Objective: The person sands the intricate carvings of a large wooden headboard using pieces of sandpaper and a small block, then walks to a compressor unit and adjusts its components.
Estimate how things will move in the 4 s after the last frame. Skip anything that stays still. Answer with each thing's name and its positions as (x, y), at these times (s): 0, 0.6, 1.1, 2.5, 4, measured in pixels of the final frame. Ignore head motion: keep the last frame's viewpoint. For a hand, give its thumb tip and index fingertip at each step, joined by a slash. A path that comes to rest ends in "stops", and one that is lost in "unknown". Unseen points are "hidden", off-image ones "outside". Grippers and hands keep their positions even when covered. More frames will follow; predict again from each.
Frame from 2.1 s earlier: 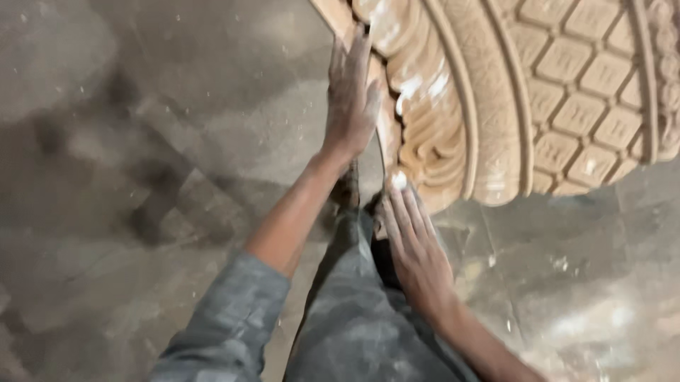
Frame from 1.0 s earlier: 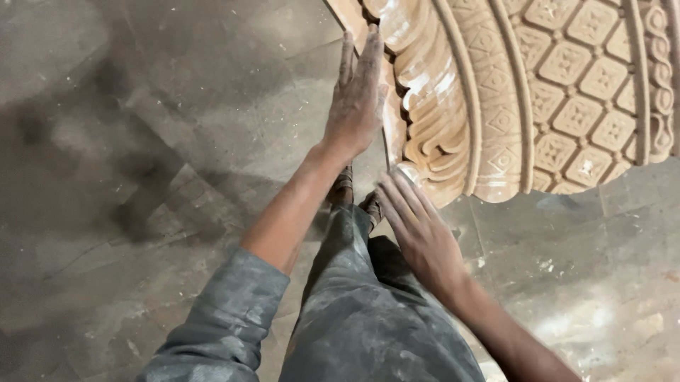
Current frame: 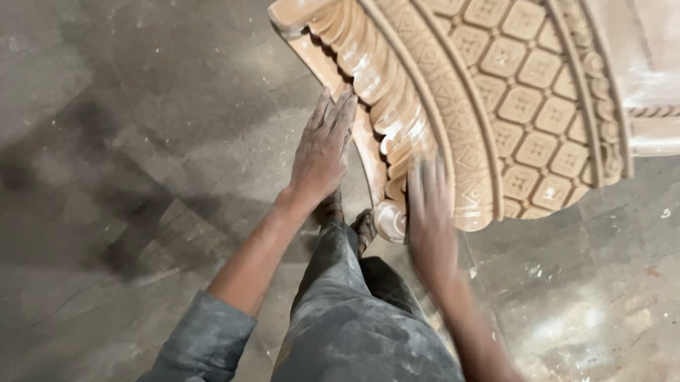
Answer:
folded dark gray sandpaper piece: hidden hidden (341, 171) outside outside
left hand: (350, 136)/(352, 96) (417, 211)/(411, 167) (334, 137)/(346, 146) outside outside
right hand: (420, 207)/(410, 163) (492, 251)/(440, 232) (342, 255)/(351, 206) outside outside

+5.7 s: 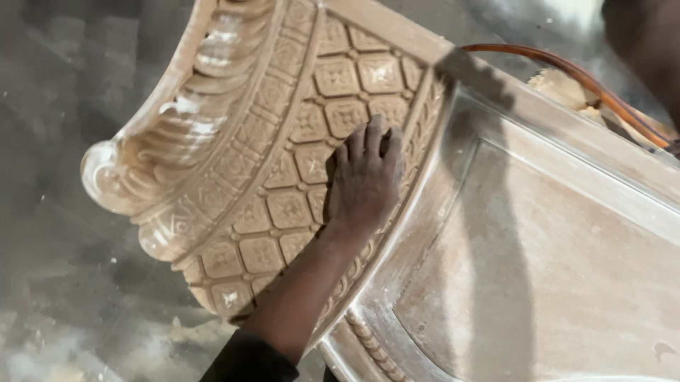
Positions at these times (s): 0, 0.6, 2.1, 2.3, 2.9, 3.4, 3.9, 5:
folded dark gray sandpaper piece: hidden (462, 87) (470, 84) (492, 71) (468, 99) (601, 114) outside outside
left hand: (391, 159)/(387, 128) (389, 158)/(387, 129) (392, 159)/(390, 128) (394, 160)/(391, 129) (393, 160)/(390, 128) (390, 164)/(385, 135) (580, 283)/(604, 248) outside
right hand: (535, 27)/(532, 8) (470, 89)/(458, 96) (465, 86)/(456, 81) (502, 77)/(499, 62) (461, 113)/(460, 95) (595, 123)/(574, 137) outside outside

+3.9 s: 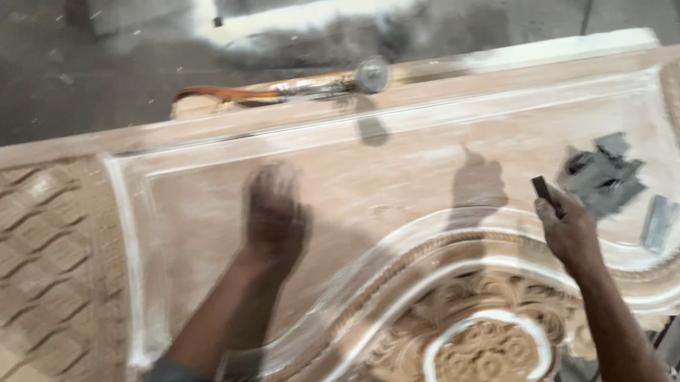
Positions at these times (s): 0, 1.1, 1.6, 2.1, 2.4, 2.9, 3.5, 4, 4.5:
folded dark gray sandpaper piece: (543, 191) (636, 79) (643, 74) (661, 48) outside outside outside outside outside
left hand: (297, 216)/(287, 184) (583, 93)/(571, 84) (585, 94)/(576, 86) (588, 91)/(577, 80) (595, 88)/(586, 80) (590, 93)/(586, 82) (672, 74)/(668, 55) (657, 82)/(665, 53) (660, 79)/(669, 52)
right hand: (539, 201)/(543, 187) (654, 81)/(648, 75) (670, 71)/(639, 73) outside/(662, 49) outside outside outside outside outside

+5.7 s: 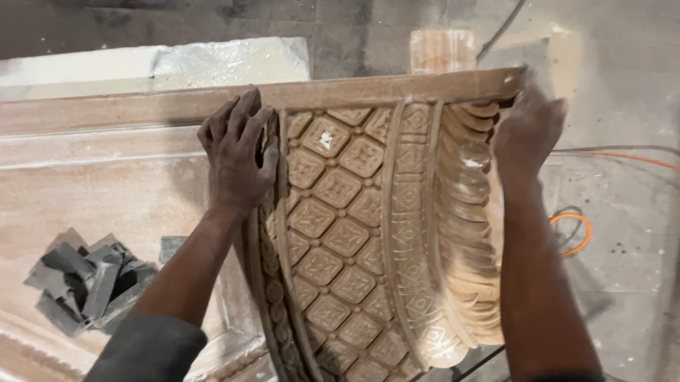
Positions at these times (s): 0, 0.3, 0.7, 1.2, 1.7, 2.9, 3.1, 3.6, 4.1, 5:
folded dark gray sandpaper piece: (527, 83) (550, 93) (527, 101) (518, 96) (590, 82) (271, 338) (283, 338) hidden hidden hidden
left hand: (269, 149)/(267, 112) (272, 145)/(268, 109) (272, 149)/(267, 111) (268, 150)/(260, 114) (271, 144)/(267, 116) (299, 327)/(280, 319) (421, 171)/(409, 160) outside outside outside
right hand: (521, 113)/(522, 79) (539, 111)/(545, 81) (548, 109)/(554, 70) (527, 113)/(529, 80) (581, 107)/(572, 79) (567, 124)/(541, 122) (582, 33)/(545, 48) unknown

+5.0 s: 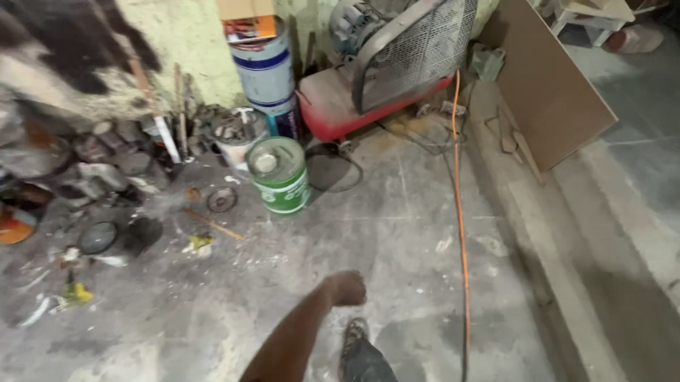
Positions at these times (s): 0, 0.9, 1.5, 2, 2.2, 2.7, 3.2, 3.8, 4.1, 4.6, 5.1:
left hand: (354, 300)/(352, 299) outside outside outside outside outside outside stops
right hand: (360, 315)/(353, 285) (439, 49)/(433, 45) outside (424, 31)/(423, 37) (429, 39)/(428, 41) (424, 39)/(425, 42) (426, 38)/(426, 41) (427, 39)/(426, 42) (428, 40)/(426, 43) (425, 40)/(422, 44) (425, 33)/(424, 40)

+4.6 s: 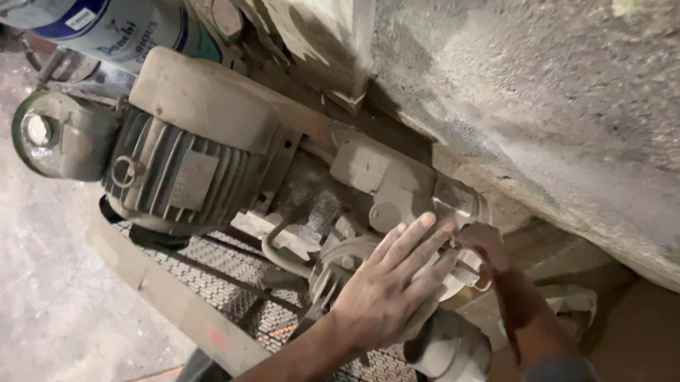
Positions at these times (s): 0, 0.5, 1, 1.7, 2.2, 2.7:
left hand: (441, 293)/(452, 251) (450, 300)/(454, 251) (453, 300)/(449, 256) (440, 292)/(440, 258) (445, 294)/(446, 258) (440, 318)/(455, 273)
right hand: (453, 233)/(451, 227) (458, 232)/(453, 232) (451, 241)/(448, 233) (456, 234)/(468, 230) (481, 231)/(471, 237) (461, 229)/(458, 233)

